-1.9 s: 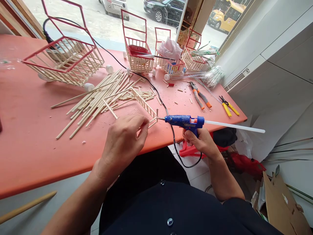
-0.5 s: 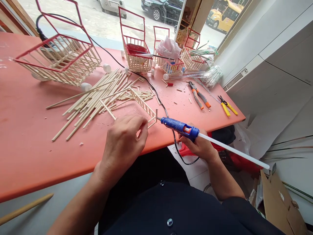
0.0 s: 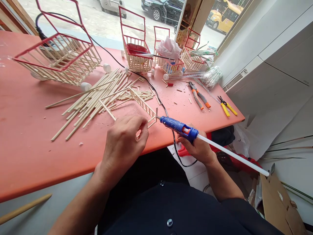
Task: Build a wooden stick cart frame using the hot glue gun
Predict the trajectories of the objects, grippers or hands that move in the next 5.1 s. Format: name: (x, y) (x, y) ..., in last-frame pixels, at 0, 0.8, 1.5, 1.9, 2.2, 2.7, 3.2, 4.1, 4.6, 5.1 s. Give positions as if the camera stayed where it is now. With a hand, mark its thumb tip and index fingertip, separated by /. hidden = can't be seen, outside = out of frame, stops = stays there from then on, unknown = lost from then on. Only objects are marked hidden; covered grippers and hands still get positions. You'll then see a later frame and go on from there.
blue hot glue gun: (182, 129) (180, 128) (180, 125) (181, 128) (179, 127) (181, 124) (180, 95) (167, 80) (164, 85) (161, 87)
right hand: (177, 137)/(180, 135) (175, 136)/(180, 135) (174, 134)/(179, 134) (176, 136)/(180, 136) (173, 135)/(176, 133) (176, 133)/(179, 133) (178, 104)/(187, 115) (169, 86)/(187, 96) (166, 96)/(182, 94) (166, 94)/(181, 89)

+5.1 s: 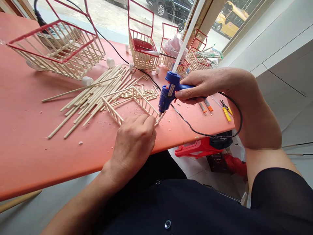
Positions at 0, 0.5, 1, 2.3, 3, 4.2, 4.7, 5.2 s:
blue hot glue gun: (170, 89) (168, 89) (166, 88) (165, 84) (213, 92) (233, 98) (211, 100) (206, 102)
right hand: (176, 97)/(190, 92) (172, 100)/(191, 99) (171, 99)/(189, 99) (170, 99)/(191, 94) (218, 100)/(212, 106) (225, 102)/(221, 104) (205, 104)/(212, 101) (206, 107)/(210, 104)

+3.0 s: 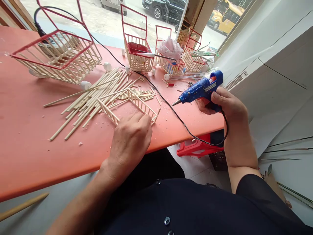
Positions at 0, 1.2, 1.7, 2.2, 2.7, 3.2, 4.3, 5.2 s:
blue hot glue gun: (204, 88) (228, 93) (208, 98) (203, 100) stops
wooden stick cart frame: (130, 112) (130, 115) (130, 115) (130, 115) (130, 115) (131, 115) (146, 114) (148, 111)
right hand: (208, 96)/(205, 102) (220, 98)/(217, 101) (202, 102)/(209, 99) (203, 104)/(207, 101) (165, 118)/(163, 116) (155, 122)/(156, 124) (163, 128)/(164, 131) (165, 127)/(165, 130)

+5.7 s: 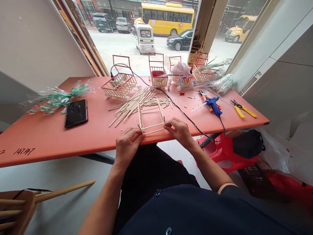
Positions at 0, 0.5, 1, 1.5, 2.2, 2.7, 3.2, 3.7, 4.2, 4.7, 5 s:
left hand: (143, 133)/(143, 135) (145, 129)/(144, 132) (142, 129)/(142, 128) (132, 123)/(134, 116) (134, 120)/(145, 110) stops

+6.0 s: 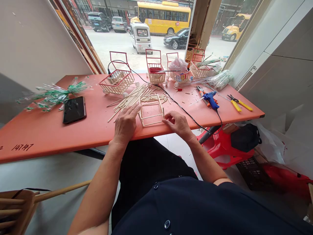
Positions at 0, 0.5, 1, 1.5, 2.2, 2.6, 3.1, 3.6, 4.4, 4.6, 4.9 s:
left hand: (134, 114)/(143, 105) (134, 114)/(143, 105) (134, 114)/(143, 104) (134, 115)/(143, 105) (133, 114)/(142, 105) (133, 114)/(142, 105) (133, 114)/(142, 105) (133, 114)/(143, 104) (133, 115)/(143, 105) (133, 114)/(143, 105) (128, 111)/(135, 101)

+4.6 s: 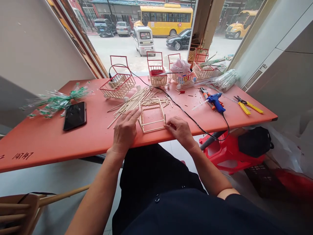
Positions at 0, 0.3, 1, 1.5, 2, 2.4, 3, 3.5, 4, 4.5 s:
left hand: (134, 120)/(144, 109) (128, 117)/(135, 106) (158, 122)/(161, 118) (156, 122)/(160, 121) (156, 122)/(160, 120) (159, 133)/(162, 126) (164, 132)/(166, 123) stops

